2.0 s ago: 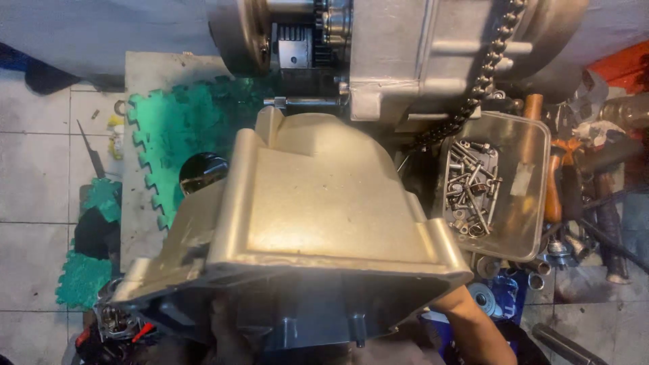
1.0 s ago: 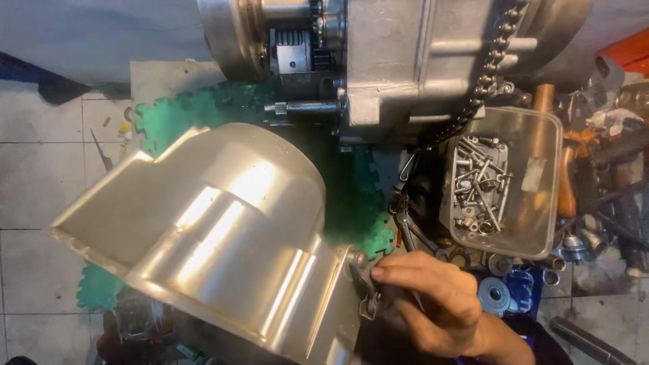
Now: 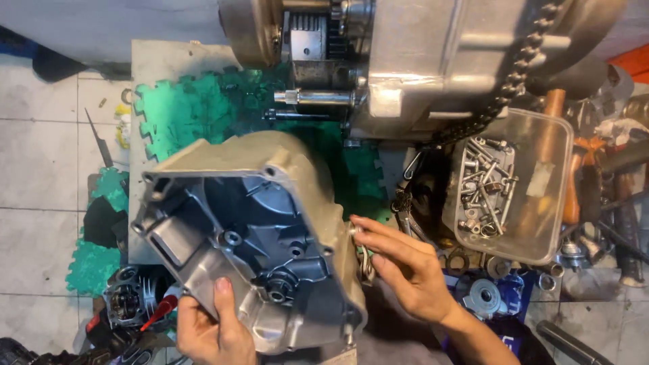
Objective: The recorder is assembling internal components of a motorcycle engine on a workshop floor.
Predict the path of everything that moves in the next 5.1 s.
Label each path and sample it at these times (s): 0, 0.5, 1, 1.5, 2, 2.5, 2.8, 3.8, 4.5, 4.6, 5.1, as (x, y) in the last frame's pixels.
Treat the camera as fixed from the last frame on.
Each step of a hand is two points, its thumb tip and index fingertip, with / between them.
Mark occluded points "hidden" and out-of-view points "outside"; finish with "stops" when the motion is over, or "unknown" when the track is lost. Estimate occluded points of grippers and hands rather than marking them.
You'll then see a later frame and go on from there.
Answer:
silver engine side cover: (253, 248) (301, 247) (298, 246) (299, 235) (307, 250) (306, 248) (302, 247) (291, 259) (287, 267) (285, 266) (294, 230)
steel clutch lever shaft: (362, 251) hidden hidden hidden hidden hidden hidden (368, 214) (378, 212) (377, 212) (615, 202)
left hand: (225, 282)/(217, 273) (297, 318)/(276, 300) (314, 333)/(288, 312) (298, 299)/(284, 295) (337, 312)/(318, 321) (313, 319)/(291, 325) (308, 317)/(288, 320) (288, 332)/(275, 327) (287, 338)/(271, 332) (282, 337)/(267, 331) (294, 314)/(286, 315)
right hand: (373, 264)/(357, 241) (382, 218)/(373, 205) (377, 203)/(364, 194) (370, 207)/(365, 183) (400, 187)/(382, 178) (397, 204)/(390, 187) (398, 213)/(390, 199) (376, 220)/(370, 204) (392, 205)/(385, 187) (397, 201)/(388, 184) outside

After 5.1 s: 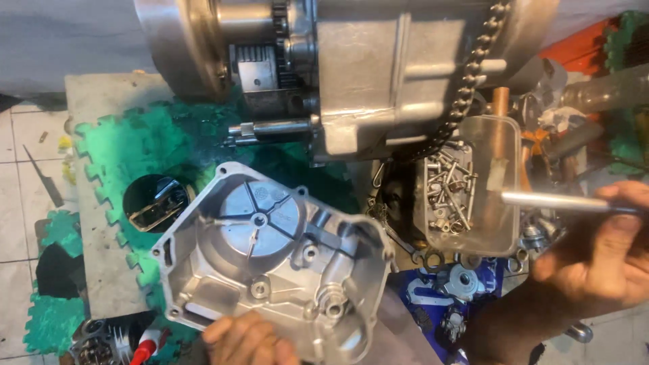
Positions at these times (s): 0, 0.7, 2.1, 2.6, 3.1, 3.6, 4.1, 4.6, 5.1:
black cup of small parts: (157, 205) (157, 205) (345, 287) (350, 292) (358, 303) (363, 290) (351, 285) (354, 284) (346, 278)
left hand: (285, 341)/(276, 343) (169, 241)/(110, 192) (349, 316)/(320, 249) (347, 321)/(322, 251) (346, 327)/(333, 262) (360, 327)/(342, 248) (357, 319)/(321, 246) (358, 322)/(319, 244) (361, 322)/(322, 240)

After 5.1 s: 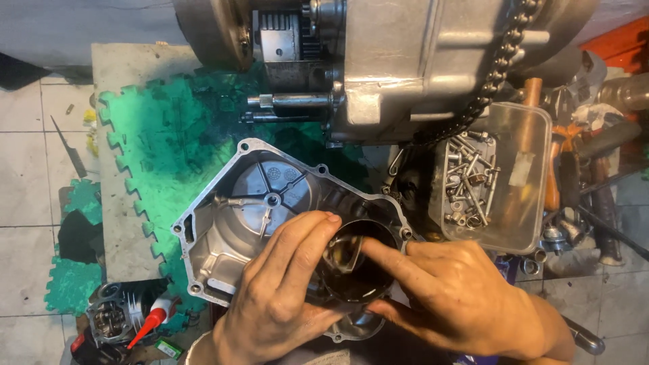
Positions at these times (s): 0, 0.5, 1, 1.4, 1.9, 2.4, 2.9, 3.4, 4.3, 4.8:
black cup of small parts: (358, 263) (359, 264) (358, 268) (355, 272) (358, 276) (340, 280) (374, 286) (325, 274) (320, 259) (290, 253)
thin metal ring washer: hidden hidden hidden (379, 299) (373, 271) (364, 254) hidden hidden hidden (449, 226)
left hand: (370, 307)/(336, 220) (369, 307)/(339, 221) (361, 307)/(332, 222) (357, 313)/(331, 227) (352, 317)/(334, 230) (339, 319)/(320, 232) (369, 318)/(360, 239) (304, 273)/(306, 247) (318, 273)/(314, 233) (275, 261)/(270, 230)
right hand: (376, 309)/(364, 244) (393, 307)/(365, 244) (388, 310)/(366, 277) (387, 312)/(382, 298) (381, 272)/(384, 256) (371, 296)/(391, 272) (411, 306)/(396, 269) (413, 284)/(410, 269) (464, 280)/(460, 265) (457, 242)/(468, 203)

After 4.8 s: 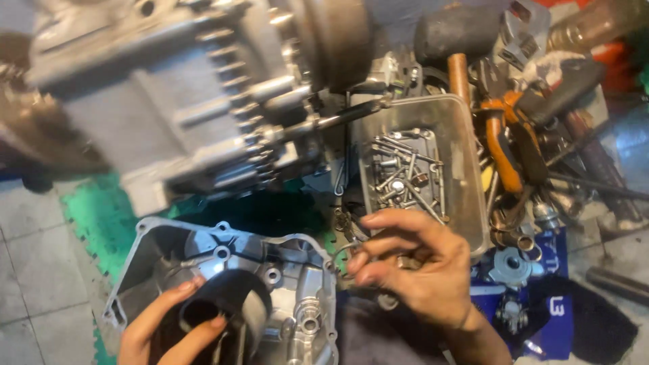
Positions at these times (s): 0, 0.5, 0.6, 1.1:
black cup of small parts: (228, 312) (260, 325) (262, 326) (274, 327)
thin metal ring washer: (348, 261) (333, 290) (317, 299) hidden
left hand: (215, 325)/(199, 297) (280, 339)/(211, 286) (283, 343)/(219, 286) (289, 362)/(230, 291)
right hand: (360, 276)/(364, 230) (346, 298)/(352, 259) (334, 312)/(341, 267) (316, 345)/(318, 298)

